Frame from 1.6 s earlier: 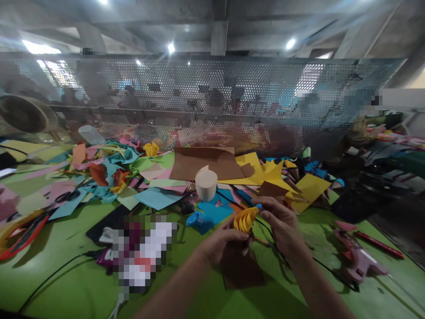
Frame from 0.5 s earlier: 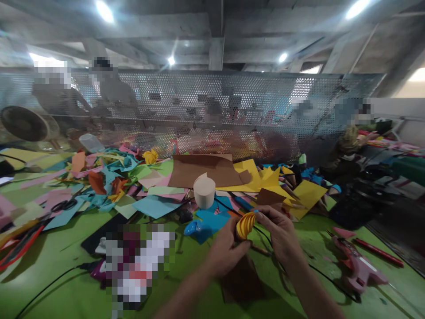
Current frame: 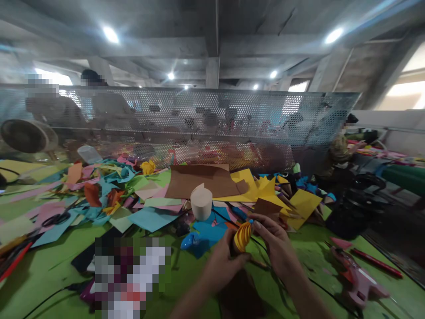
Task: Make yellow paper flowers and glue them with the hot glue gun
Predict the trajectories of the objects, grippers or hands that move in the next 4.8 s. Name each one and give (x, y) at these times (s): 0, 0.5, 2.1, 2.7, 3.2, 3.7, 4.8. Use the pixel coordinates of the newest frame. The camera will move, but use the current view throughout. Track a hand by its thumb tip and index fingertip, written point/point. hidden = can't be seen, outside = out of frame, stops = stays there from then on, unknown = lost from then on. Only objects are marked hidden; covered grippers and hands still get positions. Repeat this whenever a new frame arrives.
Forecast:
yellow paper swirl on a brown cone: (241, 238) (241, 240) (214, 227) stops
blue plastic packet of clay: (190, 241) (190, 241) (190, 241) (203, 240) (228, 236) (226, 242) (228, 253)
left hand: (250, 256)/(245, 238) (244, 256)/(240, 237) (191, 244)/(188, 230) (207, 234)/(206, 226) (228, 236)/(225, 231) (226, 242)/(225, 235) (227, 243)/(227, 248)
right hand: (253, 223)/(249, 218) (252, 223)/(248, 220) (290, 221)/(289, 213) (234, 242)/(232, 229) (229, 242)/(236, 242) (228, 248)/(231, 238) (231, 246)/(235, 248)

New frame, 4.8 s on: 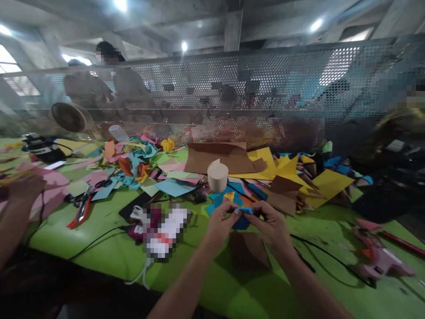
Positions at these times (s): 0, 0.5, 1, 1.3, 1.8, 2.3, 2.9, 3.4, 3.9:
blue plastic packet of clay: (242, 217) (240, 219) (239, 220) (239, 221) (236, 215) (236, 218) (233, 217) (197, 197) (194, 204)
small piece of blue clay: hidden hidden hidden hidden (257, 205) (247, 214) (247, 212) (247, 211) hidden
left hand: (241, 209)/(240, 214) (239, 211)/(239, 214) (238, 211)/(237, 215) (240, 213)/(237, 216) (237, 206)/(233, 210) (237, 206)/(241, 206) (231, 203)/(233, 207) (203, 195)/(198, 185) (240, 216)/(241, 219)
right hand: (245, 212)/(248, 214) (244, 211)/(246, 210) (243, 212)/(243, 207) (244, 212)/(245, 210) (253, 205)/(253, 204) (244, 214)/(243, 211) (243, 214)/(244, 210) (242, 214)/(242, 206) (237, 221)/(238, 207)

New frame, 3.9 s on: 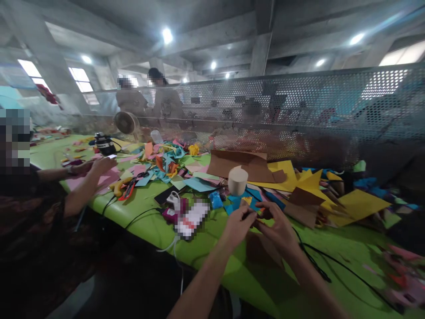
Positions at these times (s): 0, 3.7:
left hand: (257, 213)/(258, 217) (237, 208)/(248, 199)
right hand: (254, 218)/(256, 206) (224, 206)/(228, 190)

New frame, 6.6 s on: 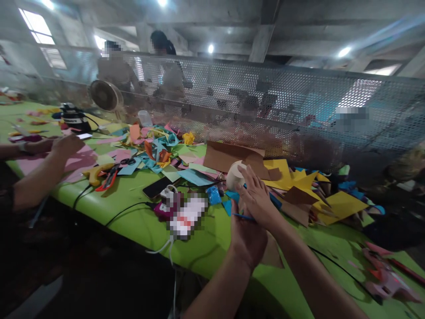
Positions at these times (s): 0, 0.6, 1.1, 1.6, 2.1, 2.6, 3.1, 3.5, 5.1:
yellow paper swirl on a brown cone: hidden hidden hidden hidden hidden hidden hidden (248, 198) (260, 198)
small piece of blue clay: (243, 216) hidden hidden hidden hidden (238, 217) (262, 207) (280, 199) (265, 203)
left hand: (238, 197)/(251, 182) (237, 200)/(241, 184) (237, 196)/(242, 182) unknown
right hand: (235, 183)/(237, 167) (226, 199)/(228, 179) (224, 197)/(227, 177) (222, 196)/(225, 177) (231, 202)/(231, 183) (236, 193)/(236, 175) (240, 215)/(236, 209) (280, 195)/(277, 195) (270, 207)/(268, 207)

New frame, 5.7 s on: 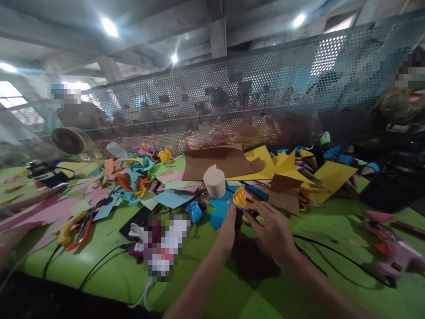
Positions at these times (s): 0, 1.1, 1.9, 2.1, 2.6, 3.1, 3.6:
left hand: (235, 205)/(242, 204) (237, 204)/(244, 211) (239, 208)/(243, 207) (231, 201)/(244, 213) (233, 200)/(242, 210) (236, 204)/(247, 204) unknown

